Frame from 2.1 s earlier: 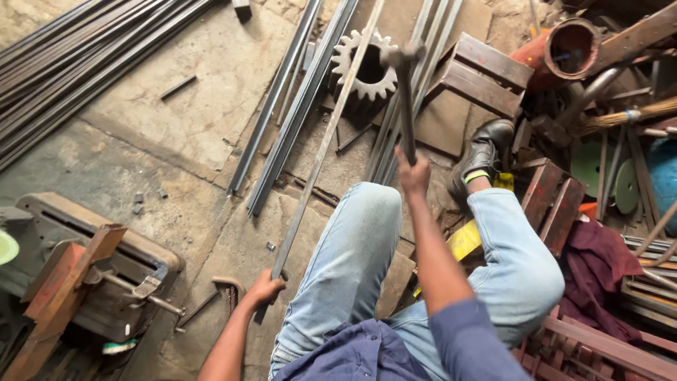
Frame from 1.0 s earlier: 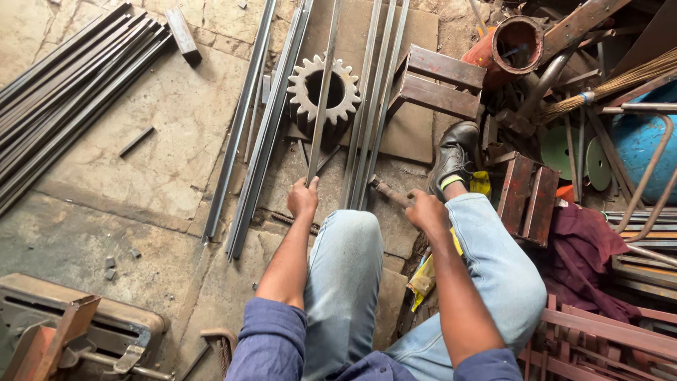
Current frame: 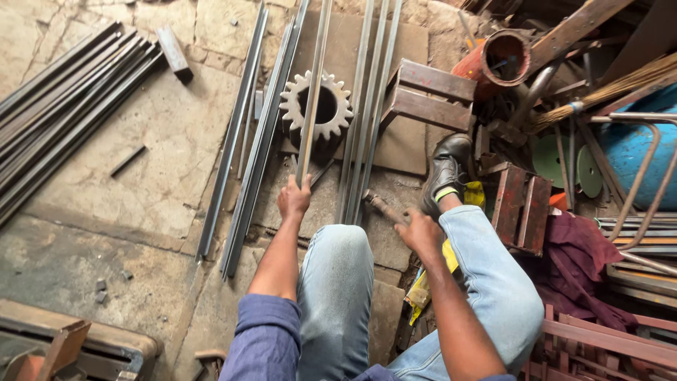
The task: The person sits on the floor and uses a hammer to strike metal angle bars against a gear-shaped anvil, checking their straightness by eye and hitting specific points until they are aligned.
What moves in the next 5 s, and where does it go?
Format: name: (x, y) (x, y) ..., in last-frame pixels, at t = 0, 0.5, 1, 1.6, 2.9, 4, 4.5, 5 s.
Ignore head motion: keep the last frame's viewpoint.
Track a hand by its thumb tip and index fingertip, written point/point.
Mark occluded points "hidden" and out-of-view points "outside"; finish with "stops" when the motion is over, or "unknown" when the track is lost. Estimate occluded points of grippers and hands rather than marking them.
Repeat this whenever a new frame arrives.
hammer: (387, 211) (381, 236) (378, 230) (442, 119) (472, 90) (384, 82) (351, 130) (377, 98)
metal angle bar: (315, 85) (314, 111) (318, 68) (337, 71) (331, 102) (317, 123) (323, 126) (298, 196)
left hand: (308, 176)/(297, 180) (295, 227)/(281, 228) (309, 169)/(295, 161) (323, 155)/(312, 157) (315, 190)/(303, 195) (298, 228)/(297, 239) (303, 222)/(300, 233) (275, 300)/(273, 313)
right hand: (397, 227)/(406, 213) (385, 259)/(390, 235) (372, 242)/(382, 238) (427, 162)/(413, 146) (448, 122)/(425, 124) (379, 126)/(375, 115) (358, 149)/(354, 153) (366, 134)/(357, 141)

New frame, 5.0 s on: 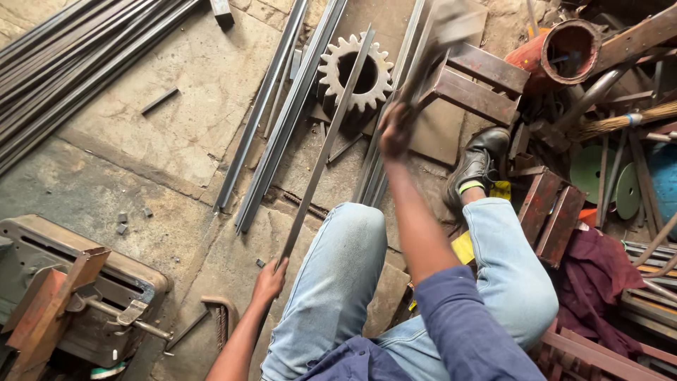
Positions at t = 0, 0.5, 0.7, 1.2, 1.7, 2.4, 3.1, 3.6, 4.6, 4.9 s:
hammer: (421, 66) (422, 145) (408, 182) (395, 208) (390, 207) hidden hidden (401, 220) (384, 111) (425, 168)
metal angle bar: (322, 161) (331, 117) (331, 101) (326, 98) (300, 112) (458, 148) (476, 157) (329, 152) (323, 145) (331, 130)
left hand: (287, 259)/(284, 271) (309, 197)/(305, 206) (321, 152)/(315, 143) (289, 234)/(276, 222) (234, 250)/(224, 231) (464, 261)/(498, 196) (476, 237)/(513, 246) (316, 233)/(307, 230) (285, 279)/(286, 265) (292, 250)/(293, 239)
right hand: (402, 104)/(391, 111) (402, 173)/(398, 184) (395, 201)/(387, 214) (382, 224)/(388, 217) (397, 220)/(395, 208) (430, 197)/(433, 186) (426, 197)/(430, 191) (393, 226)/(395, 228) (375, 151)/(384, 157) (394, 201)/(398, 215)

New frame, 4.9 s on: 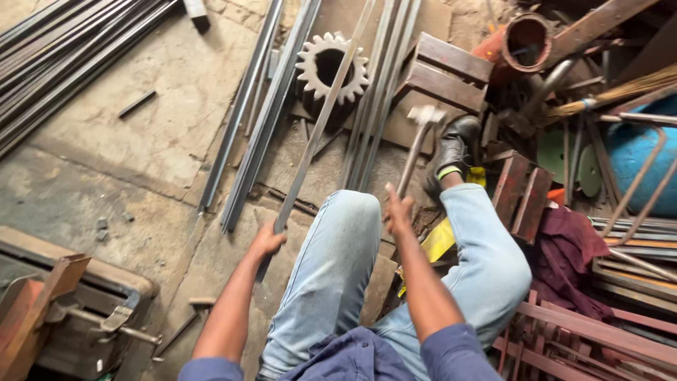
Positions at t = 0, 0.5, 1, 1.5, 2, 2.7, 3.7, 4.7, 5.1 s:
hammer: (415, 151) (384, 191) stops
metal angle bar: (326, 114) (361, 97) stops
left hand: (287, 235)/(288, 224) (315, 199)/(299, 176) (258, 222)/(253, 222) (328, 187)/(326, 180) (354, 204)/(350, 199) (353, 203)/(347, 200) (351, 205)/(344, 202) (350, 205)/(345, 201) (353, 211)/(347, 206)
right hand: (386, 184)/(390, 197) (363, 212)/(366, 219) (358, 215)/(362, 219) (361, 214)/(365, 217) (368, 224)/(381, 202) (363, 227)/(357, 211) (355, 222)/(356, 214) (355, 221)/(356, 214) (373, 217)/(374, 190)

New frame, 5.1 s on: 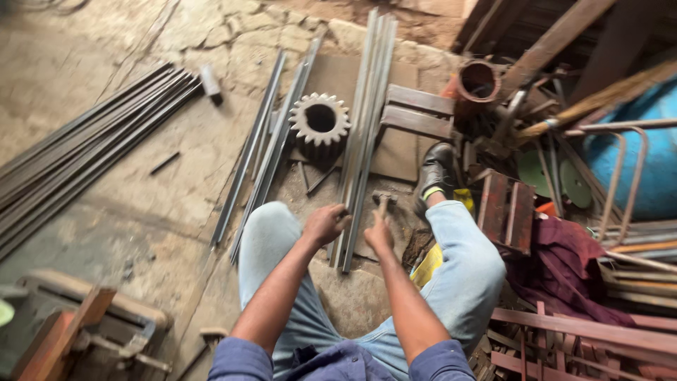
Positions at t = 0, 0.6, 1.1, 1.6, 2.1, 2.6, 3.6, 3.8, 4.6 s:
hammer: (382, 207) (410, 181) (394, 167) (391, 167) (395, 170) (398, 173) (403, 177) (403, 174) (398, 177)
metal angle bar: (275, 143) (275, 143) (279, 137) (279, 127) (283, 110) (291, 107) (317, 115) (300, 128) (300, 128)
left hand: (350, 218)/(345, 214) (273, 178)/(270, 176) (268, 203)/(261, 193) (272, 198)/(259, 194) (271, 200)/(255, 191) (298, 202)/(292, 208) (309, 178)/(313, 181) (293, 193)/(299, 197) (303, 207)/(303, 208)
right hand: (376, 233)/(376, 207) (422, 172)/(423, 174) (409, 160)/(411, 164) (408, 164)/(409, 166) (409, 166)/(411, 169) (406, 169)/(410, 171) (410, 177)/(412, 177) (416, 174)/(417, 173) (406, 177)/(409, 176)

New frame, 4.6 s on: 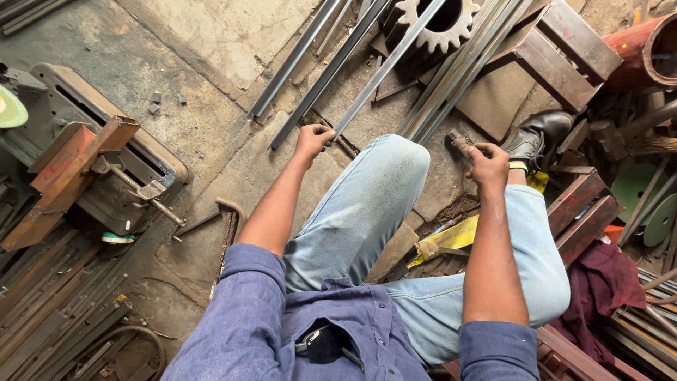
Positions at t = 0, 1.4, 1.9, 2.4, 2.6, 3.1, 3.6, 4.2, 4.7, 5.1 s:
hammer: (463, 147) (456, 156) (432, 180) (416, 173) (424, 159) hidden hidden hidden hidden hidden
left hand: (334, 135)/(332, 136) (329, 130)/(325, 130) (295, 120)/(293, 116) (344, 113)/(337, 99) (393, 101)/(389, 78) (409, 94)/(404, 52) (346, 60)/(324, 10) (328, 52)/(295, 1) (337, 35)/outside outside
right hand: (471, 148)/(472, 147) (453, 167)/(460, 158) (428, 199)/(429, 184) (425, 170)/(437, 158) (441, 145)/(446, 127) (389, 106)/(393, 92) (257, 69)/(252, 53) (236, 59)/(227, 47) (238, 40)/(228, 27) (374, 2)/outside

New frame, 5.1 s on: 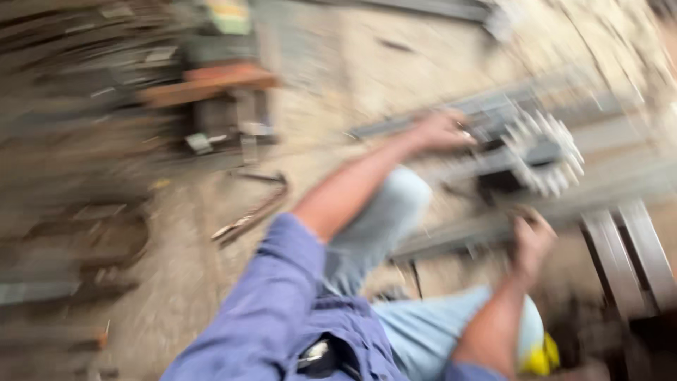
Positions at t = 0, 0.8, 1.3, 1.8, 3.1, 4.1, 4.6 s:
hammer: hidden (512, 339) (499, 346) (476, 334) (491, 356) (511, 378) outside
metal angle bar: (524, 157) (558, 243) (545, 240) (532, 238) (568, 253) (646, 269) (628, 251)
left hand: (467, 144)/(466, 131) (420, 246)/(431, 237) (424, 246)/(422, 241) (482, 244)/(492, 265) (530, 244)/(547, 270) (533, 274)/(511, 272) (510, 261)/(486, 260)
right hand: (519, 219)/(517, 207) (536, 345)/(537, 334) (521, 353)/(519, 338) (492, 344)/(490, 330) (507, 375)/(509, 359) outside/(473, 367) outside

